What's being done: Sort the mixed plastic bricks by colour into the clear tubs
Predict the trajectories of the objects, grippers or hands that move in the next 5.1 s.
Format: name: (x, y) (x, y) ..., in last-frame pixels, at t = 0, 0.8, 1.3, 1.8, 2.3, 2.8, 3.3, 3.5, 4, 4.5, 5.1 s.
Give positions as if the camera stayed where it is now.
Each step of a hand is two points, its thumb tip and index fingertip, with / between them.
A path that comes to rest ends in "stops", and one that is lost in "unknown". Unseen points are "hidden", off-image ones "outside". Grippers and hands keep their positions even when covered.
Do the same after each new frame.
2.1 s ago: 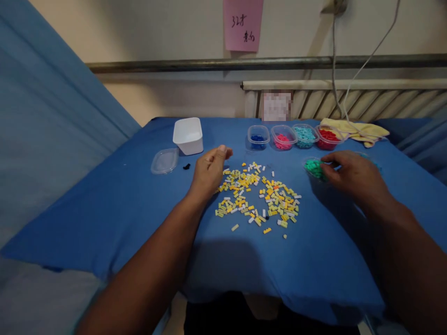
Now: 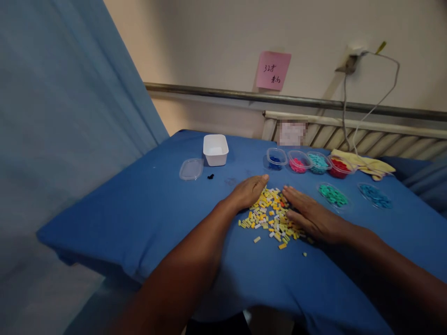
pile of yellow and white bricks: (271, 215) (258, 209) (253, 208) (275, 213) (259, 195) (269, 195) (272, 211) (269, 209) stops
clear plastic lid: (191, 168) (191, 168) (191, 168) (191, 168) (191, 168) (191, 168) (191, 168) (191, 168) (195, 167) (187, 156) (292, 192)
clear lid holding green bricks: (333, 195) (333, 195) (333, 195) (333, 195) (333, 191) (344, 186) (348, 190) stops
left hand: (269, 176)/(272, 182) (251, 164)/(258, 173) (236, 157)/(249, 167) (282, 191)/(279, 190) (293, 224)/(294, 207) (293, 210)/(289, 196) (278, 191)/(274, 188) (257, 178)/(255, 178) (201, 172)/(190, 165) (188, 162)/(183, 156) (278, 209)/(294, 192)
right hand: (284, 216)/(277, 193) (249, 231)/(254, 196) (255, 211)/(248, 195) (311, 256)/(313, 231) (329, 201)/(347, 189) (333, 186)/(354, 183) (325, 196)/(328, 183) (315, 204)/(312, 193) (314, 204)/(309, 200) (314, 205)/(309, 203) (311, 196)/(299, 187)

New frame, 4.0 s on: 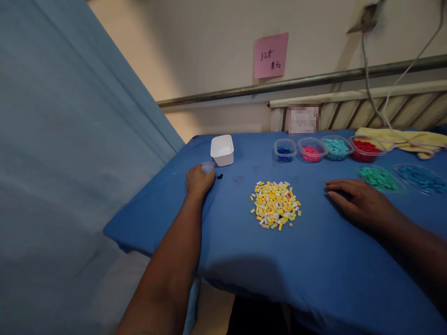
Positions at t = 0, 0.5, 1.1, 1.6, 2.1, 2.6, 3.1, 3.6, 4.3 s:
clear plastic lid: (206, 168) (196, 160) (292, 186) (295, 191) (268, 169) (279, 178) (242, 167) (225, 177) (212, 181)
clear plastic lid: hidden hidden (294, 191) (298, 198) (311, 171) (331, 176) (332, 173) (331, 177) (331, 177)
left hand: (212, 172)/(202, 167) (197, 166)/(194, 160) (279, 204)/(294, 186) (283, 213)/(300, 190) (268, 188)/(270, 161) (269, 197)/(281, 173) (244, 176)/(240, 164) (230, 185)/(222, 181) (207, 174)/(207, 162)
right hand: (329, 195)/(324, 191) (329, 196)/(324, 194) (314, 188)/(304, 180) (318, 198)/(299, 182) (323, 184)/(328, 164) (340, 183)/(341, 171) (328, 186)/(322, 184) (313, 197)/(304, 188) (302, 208)/(295, 194)

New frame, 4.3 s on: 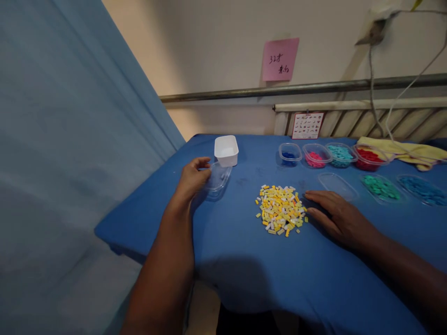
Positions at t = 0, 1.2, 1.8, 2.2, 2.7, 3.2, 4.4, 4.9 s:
pile of yellow and white bricks: (281, 208) (282, 199) (283, 201) (280, 199) (281, 200) stops
clear plastic lid: (216, 181) (200, 183) stops
left hand: (210, 173)/(210, 161) (309, 217)/(295, 189) (300, 230)/(289, 198) (307, 231)/(296, 198) (303, 230)/(292, 197) outside/(350, 314) unknown
right hand: (309, 213)/(302, 198) (310, 206)/(300, 197) (309, 206)/(297, 197) (312, 211)/(299, 204) (310, 218)/(305, 219) (305, 210)/(296, 210) (293, 213)/(291, 218) (290, 216)/(285, 215)

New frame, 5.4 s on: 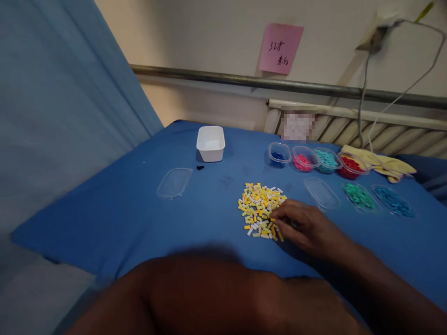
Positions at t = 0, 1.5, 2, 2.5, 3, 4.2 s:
right hand: (277, 223)/(271, 223) (278, 234)/(273, 235) (290, 238)/(282, 239) (289, 231)/(287, 236) (326, 194)/(320, 188) (302, 215)/(295, 214)

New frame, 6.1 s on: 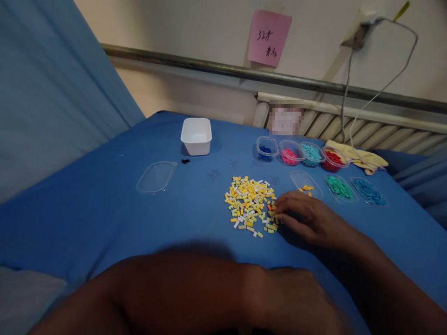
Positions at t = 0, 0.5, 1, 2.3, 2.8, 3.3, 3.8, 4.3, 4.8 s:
small yellow brick: hidden hidden (269, 199) (289, 181) stops
right hand: (280, 218)/(275, 218) (263, 213)/(259, 220) (278, 205)/(274, 207) (255, 230)/(251, 235) (254, 225)/(253, 230) (268, 208)/(267, 211) (306, 181)/(304, 177) (273, 196)/(267, 197) (272, 195)/(271, 200)

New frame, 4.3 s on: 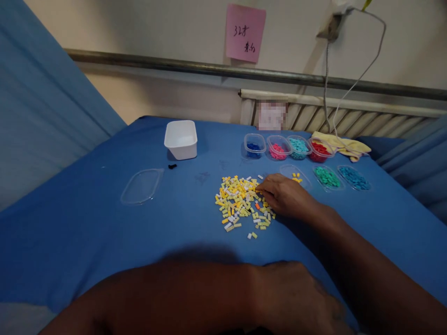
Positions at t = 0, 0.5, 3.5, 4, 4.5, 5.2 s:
left hand: outside outside outside outside/(321, 326) (321, 328)/(312, 322) outside
right hand: (264, 193)/(258, 195) (262, 192)/(263, 198) (255, 200)/(253, 203) (259, 203)/(253, 203) (294, 174)/(291, 169) (292, 172)/(285, 168)

